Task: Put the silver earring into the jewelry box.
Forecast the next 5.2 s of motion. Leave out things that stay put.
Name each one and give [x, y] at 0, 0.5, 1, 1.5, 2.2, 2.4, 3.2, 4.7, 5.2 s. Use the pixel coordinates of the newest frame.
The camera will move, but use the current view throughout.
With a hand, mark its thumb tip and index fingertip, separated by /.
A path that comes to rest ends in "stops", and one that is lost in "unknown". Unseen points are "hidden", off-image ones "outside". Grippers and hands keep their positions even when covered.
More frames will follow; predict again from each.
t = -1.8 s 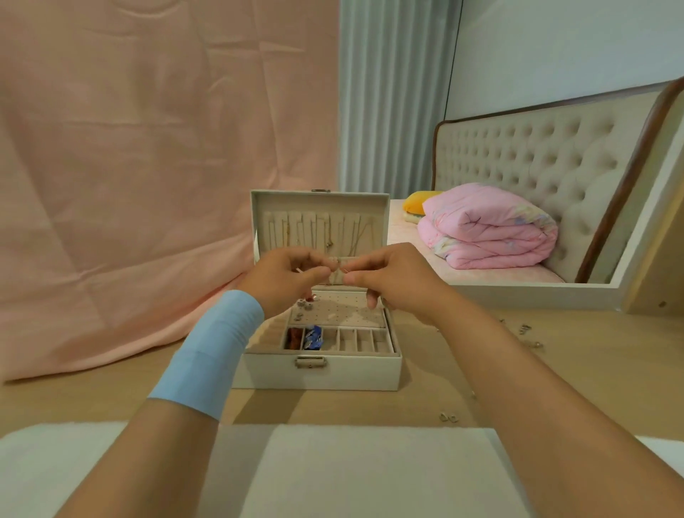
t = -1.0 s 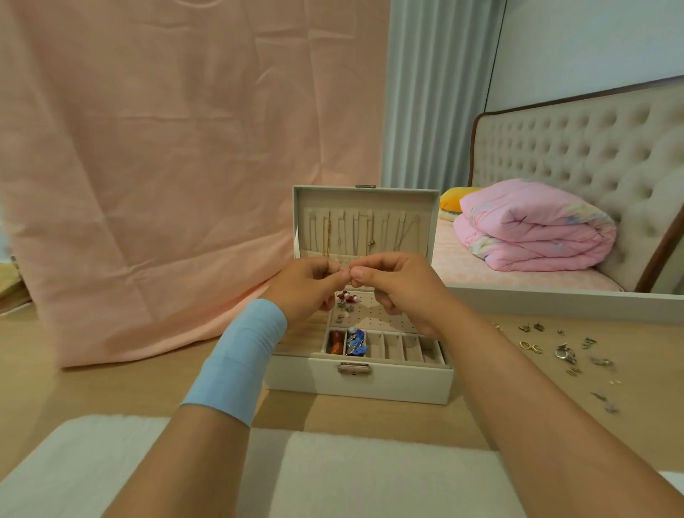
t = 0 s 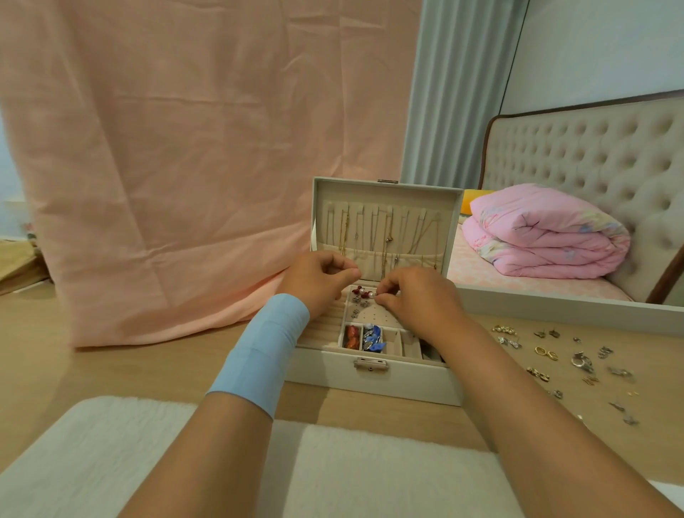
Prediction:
silver stud earring: [357, 271] [359, 273] [377, 270] [384, 277] [383, 306] [387, 310] stops
small silver earring: hidden hidden hidden hidden hidden hidden hidden [528, 319] [405, 250]
small silver earring: hidden hidden hidden hidden hidden hidden hidden [508, 314] [397, 253]
left hand: [360, 269]/[359, 269] [360, 272]/[358, 273] [379, 263]/[378, 267] [379, 273]/[382, 264] [370, 297]/[384, 299] [370, 298]/[383, 299] [517, 362]/[518, 356] [488, 310]/[492, 311] [393, 252]/[394, 259]
right hand: [374, 290]/[375, 291] [374, 291]/[373, 292] [372, 280]/[372, 265] [380, 286]/[381, 269] [382, 302]/[383, 305] [396, 302]/[385, 310] [553, 363]/[537, 358] [504, 323]/[505, 315] [400, 256]/[393, 245]

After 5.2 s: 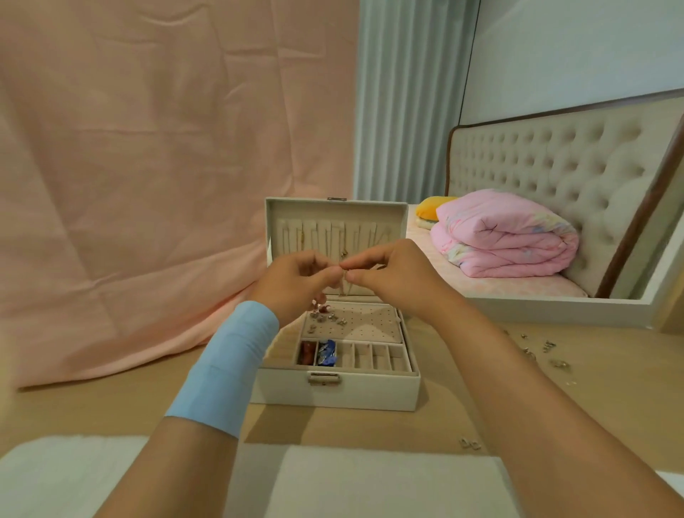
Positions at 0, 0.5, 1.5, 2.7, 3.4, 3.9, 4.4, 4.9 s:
small silver earring: [343, 267] [321, 281] [313, 325] hidden hidden [311, 329] stops
small silver earring: [338, 270] [315, 283] [305, 282] [314, 326] [318, 328] stops
silver ring-shaped earring: [476, 446] [476, 446] [476, 446] [476, 446] [476, 446] [476, 446] [473, 441] [437, 336]
silver ring-shaped earring: [465, 443] [465, 443] [465, 443] [465, 443] [465, 443] [465, 443] [456, 418] [426, 339]
left hand: [340, 268]/[342, 274] [317, 279]/[320, 286] [303, 279]/[301, 282] [309, 327]/[314, 320] [370, 309]/[374, 311] [481, 425]/[484, 423] [459, 412]/[460, 413] [426, 340]/[433, 343]
right hand: [346, 271]/[337, 262] [324, 287]/[322, 274] [319, 323]/[308, 322] [315, 327]/[308, 321] [386, 312]/[379, 311] [499, 429]/[485, 413] [473, 444]/[472, 437] [445, 345]/[440, 339]

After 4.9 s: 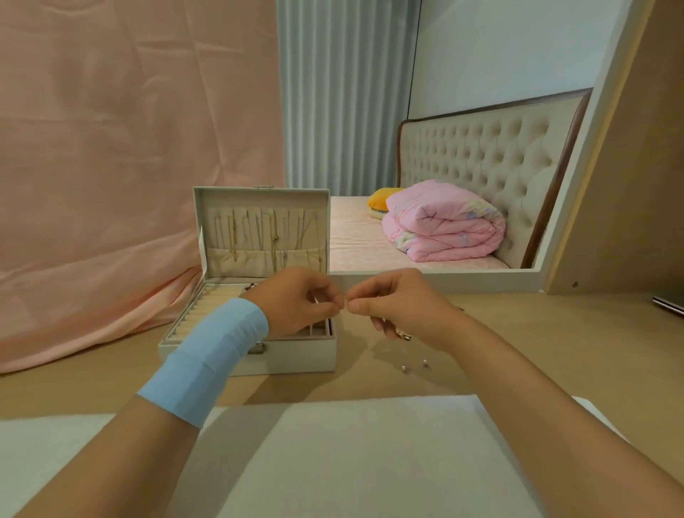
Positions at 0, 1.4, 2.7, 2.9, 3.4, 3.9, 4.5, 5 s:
silver ring-shaped earring: [347, 302] [258, 254] [270, 283] [272, 284] [289, 286] [291, 291] stops
silver ring-shaped earring: [340, 305] [251, 258] [252, 262] [251, 263] [258, 263] [263, 255] [277, 252] [274, 259]
left hand: [338, 306]/[343, 308] [254, 257]/[257, 263] [252, 262]/[243, 265] [253, 262]/[245, 265] [260, 261]/[250, 265] [262, 252]/[258, 258] [273, 250]/[280, 257] [276, 263]/[277, 259]
right hand: [352, 308]/[348, 303] [254, 259]/[248, 247] [264, 280]/[264, 281] [267, 280]/[267, 281] [283, 282]/[284, 284] [283, 266]/[275, 262] [278, 254]/[275, 249] [276, 257]/[273, 257]

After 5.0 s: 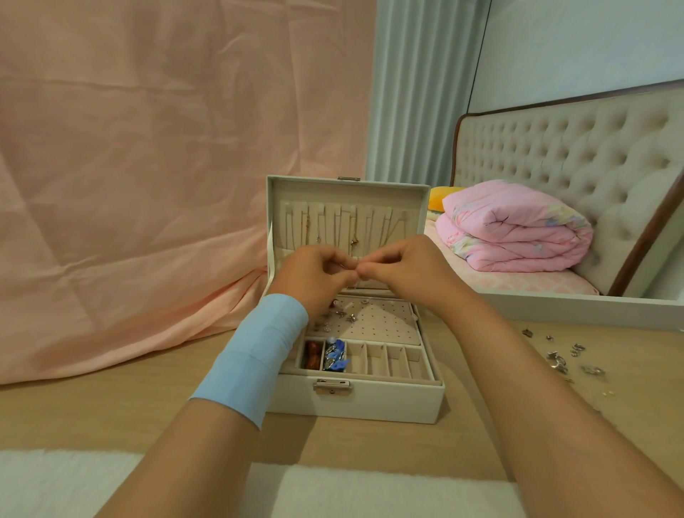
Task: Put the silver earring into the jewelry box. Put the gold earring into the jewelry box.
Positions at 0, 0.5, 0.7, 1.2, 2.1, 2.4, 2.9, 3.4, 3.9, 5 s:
silver ring-shaped earring: [357, 268] [356, 280] [351, 267] [365, 299] hidden hidden [366, 303] stops
gold earring with red stone: hidden hidden hidden hidden [520, 383] [520, 383] [524, 380] [519, 371] [485, 320] [340, 285]
gold earring with red stone: hidden hidden hidden hidden [508, 377] [508, 377] [514, 376] [502, 371] [458, 307] [331, 270]
left hand: [359, 273]/[362, 269] [358, 281]/[361, 280] [351, 268]/[355, 268] [351, 297]/[370, 294] [383, 295]/[391, 287] [477, 312]/[487, 311] [524, 374]/[519, 363] [502, 370]/[498, 373] [449, 300]/[463, 308] [331, 267]/[333, 274]
right hand: [360, 266]/[356, 266] [359, 279]/[357, 288] [355, 267]/[351, 273] [373, 298]/[369, 301] [426, 293]/[405, 293] [544, 332]/[530, 332] [530, 383]/[526, 379] [521, 369]/[525, 376] [490, 335]/[481, 325] [342, 285]/[335, 285]

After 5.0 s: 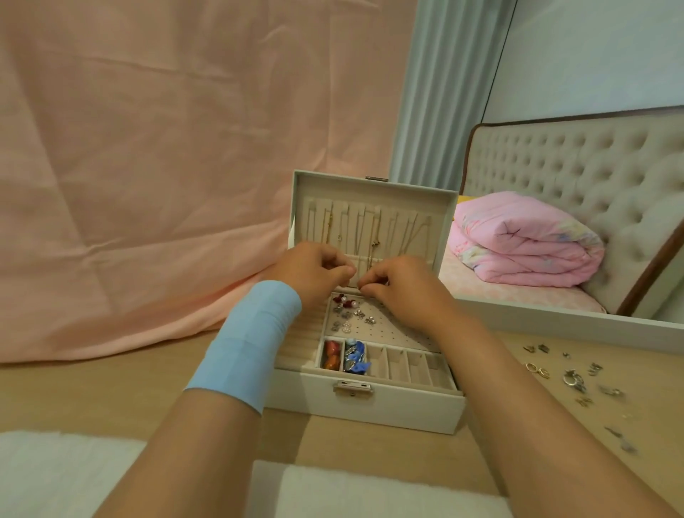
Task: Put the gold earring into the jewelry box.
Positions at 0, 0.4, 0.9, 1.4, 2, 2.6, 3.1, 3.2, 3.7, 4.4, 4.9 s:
gold earring with red stone: [360, 286] [358, 295] [360, 301] stops
gold earring with red stone: [353, 270] [348, 272] [348, 264] [367, 250] [372, 253] [366, 260] [372, 293] [368, 296] [371, 307] stops
left hand: [353, 267]/[355, 274] [348, 269]/[347, 269] [350, 262]/[346, 267] [367, 244]/[367, 248] [374, 256]/[372, 252] [370, 258]/[369, 270] [354, 279]/[367, 284] [351, 292]/[370, 292] [350, 296]/[370, 295] [476, 312]/[485, 311] [485, 342]/[488, 342]
right hand: [362, 286]/[354, 285] [357, 291]/[356, 292] [362, 282]/[362, 294] [370, 256]/[364, 244] [374, 245]/[373, 253] [365, 263]/[363, 253] [372, 293]/[370, 289] [372, 296]/[366, 294] [383, 298]/[364, 305] [517, 327]/[496, 321] [513, 344]/[499, 342]

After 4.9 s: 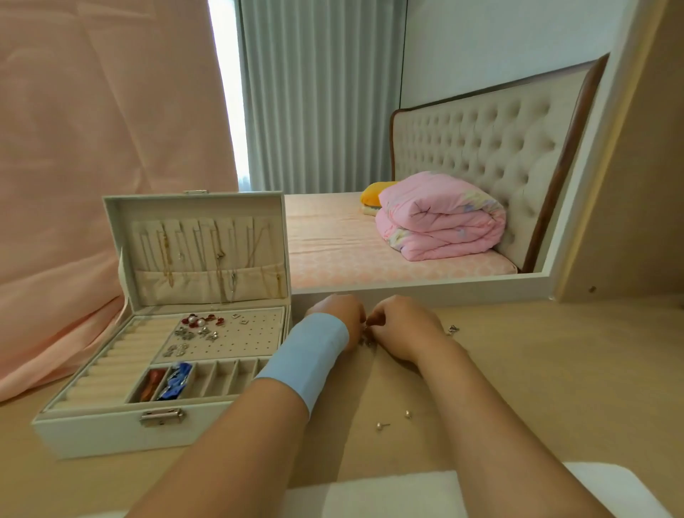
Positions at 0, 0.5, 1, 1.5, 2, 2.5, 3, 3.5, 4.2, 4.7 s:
gold pearl earring: [368, 324] [345, 301] [252, 315] [184, 283] [169, 286] [216, 271] [226, 312] [241, 310] [238, 318] [239, 319]
gold pearl earring: [362, 324] [340, 302] [248, 315] [190, 284] [177, 285] [146, 288] [164, 288] [185, 291] [192, 291] [215, 284]
left hand: [351, 330]/[359, 328] [334, 297]/[343, 293] [251, 315]/[258, 311] [192, 284]/[197, 287] [180, 277]/[188, 291] [145, 266]/[171, 286] [162, 276]/[180, 288] [187, 279]/[202, 284] [196, 284]/[198, 280] [213, 272]/[220, 282]
right hand: [373, 326]/[364, 326] [344, 301]/[339, 312] [258, 302]/[252, 320] [195, 267]/[197, 267] [181, 287]/[173, 275] [228, 266]/[229, 263] [234, 311]/[231, 307] [251, 304]/[251, 302] [253, 305]/[248, 307] [217, 289]/[211, 276]

